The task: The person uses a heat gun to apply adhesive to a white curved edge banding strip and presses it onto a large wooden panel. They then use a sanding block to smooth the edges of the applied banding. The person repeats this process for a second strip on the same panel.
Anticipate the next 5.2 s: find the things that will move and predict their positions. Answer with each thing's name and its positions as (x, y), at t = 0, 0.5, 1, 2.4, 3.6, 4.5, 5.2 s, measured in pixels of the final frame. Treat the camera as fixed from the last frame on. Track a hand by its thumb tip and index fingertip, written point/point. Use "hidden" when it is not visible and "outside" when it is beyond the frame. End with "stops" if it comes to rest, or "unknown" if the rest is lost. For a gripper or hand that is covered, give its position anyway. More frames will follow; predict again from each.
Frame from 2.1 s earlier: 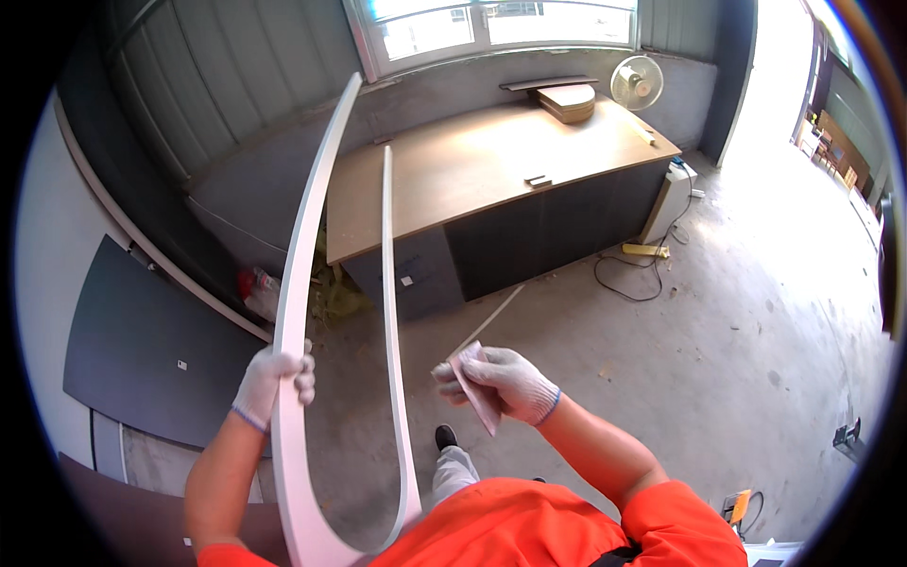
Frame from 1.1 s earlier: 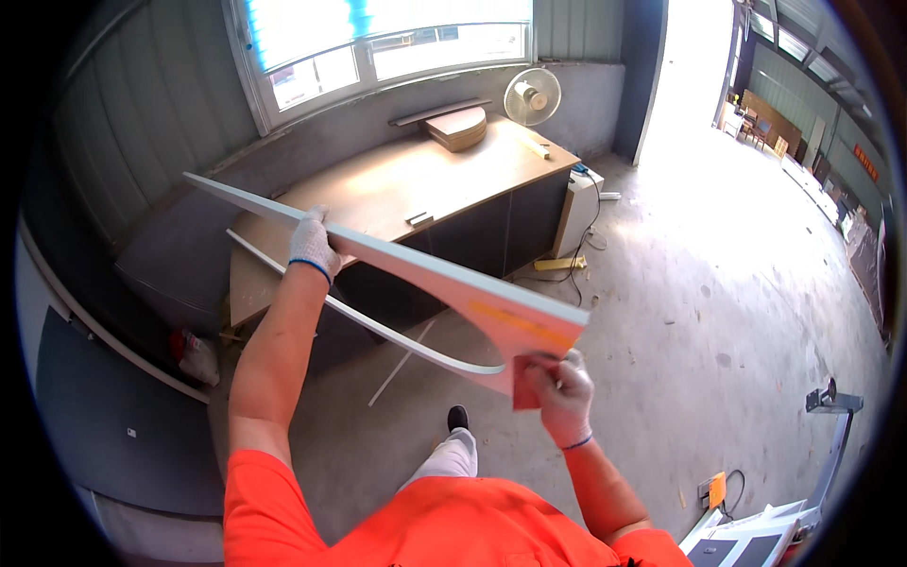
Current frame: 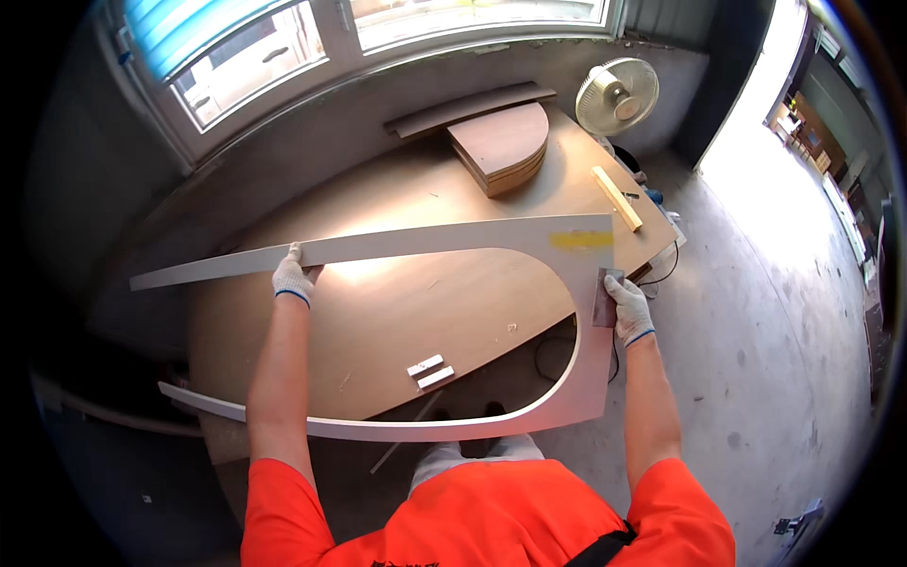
white U-shaped wooden panel: (590, 312) (549, 330) (536, 337) (536, 335) (546, 331) (483, 340) (431, 355)
reddish-brown sandpaper piece: (608, 298) (568, 351) (562, 355) (516, 387) (527, 363) (395, 416) (292, 412)
left hand: (294, 242)/(300, 245) (317, 262)/(320, 268) (365, 431)/(362, 443) (347, 412)/(367, 415) (341, 413)/(359, 417) (273, 433)/(255, 408) (270, 424)/(253, 399)
right hand: (607, 281)/(600, 279) (565, 333)/(562, 336) (557, 341)/(562, 341) (502, 402)/(499, 393) (511, 390)/(506, 376) (386, 424)/(383, 404) (293, 422)/(287, 404)

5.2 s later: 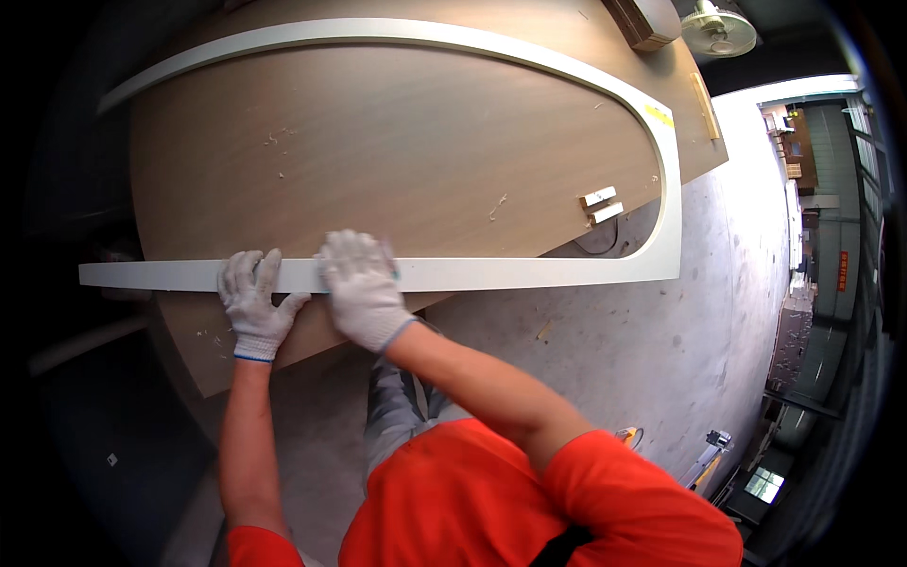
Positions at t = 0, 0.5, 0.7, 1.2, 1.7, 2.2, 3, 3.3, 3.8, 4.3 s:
white U-shaped wooden panel: (672, 187) (670, 184) (657, 171) (654, 168) (594, 158) (596, 150) (500, 122) (422, 112) (274, 113) (156, 153)
reddish-brown sandpaper piece: (357, 264) (357, 266) (514, 263) (475, 264) (282, 268) (306, 271) (264, 273) (175, 279) (182, 287) (130, 287)
left hand: (310, 295)/(274, 254) (310, 297)/(273, 255) (313, 301)/(269, 261) (238, 299)/(198, 262) (221, 297)/(181, 261) (219, 300)/(178, 264) (106, 276)/(95, 282) (108, 278)/(100, 287) (108, 291)/(111, 286) (112, 297)/(121, 289)
right hand: (357, 282)/(347, 251) (356, 289)/(343, 254) (491, 278)/(479, 255) (463, 279)/(446, 248) (279, 285)/(263, 252) (303, 287)/(288, 256) (264, 292)/(247, 254) (187, 300)/(169, 262) (183, 307)/(166, 273) (127, 309)/(118, 279)

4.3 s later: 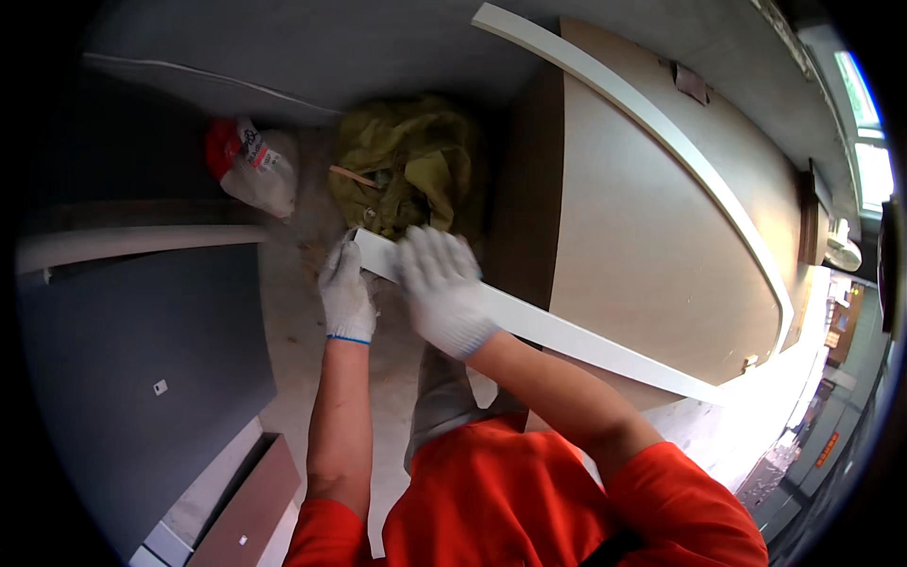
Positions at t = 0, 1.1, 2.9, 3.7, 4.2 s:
white U-shaped wooden panel: (777, 347) (777, 362) (786, 385) stops
reddish-brown sandpaper piece: (429, 265) (435, 275) (680, 382) (678, 439) (666, 432)
left hand: (349, 243)/(359, 233) (332, 239)/(344, 232) (543, 352)/(579, 319) (580, 326)/(586, 285) (592, 399)/(622, 366)
right hand: (404, 287)/(404, 239) (419, 300)/(418, 253) (667, 383)/(673, 370) (685, 440)/(685, 431) (660, 418)/(656, 407)

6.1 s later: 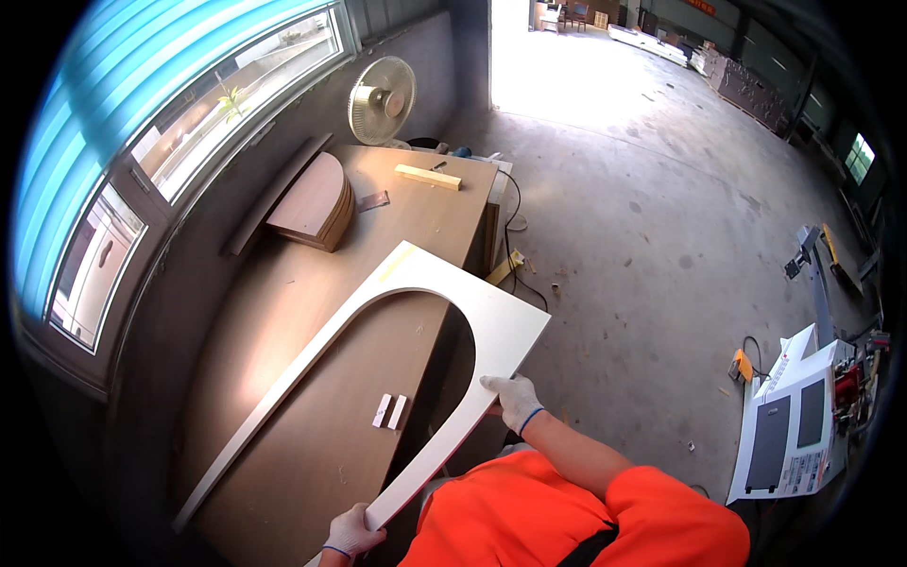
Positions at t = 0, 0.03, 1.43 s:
left hand: (385, 530)/(368, 513) (389, 528)/(370, 510) (485, 436)/(474, 422)
right hand: (483, 376)/(486, 374) (485, 373)/(488, 370) (625, 478)/(622, 480)

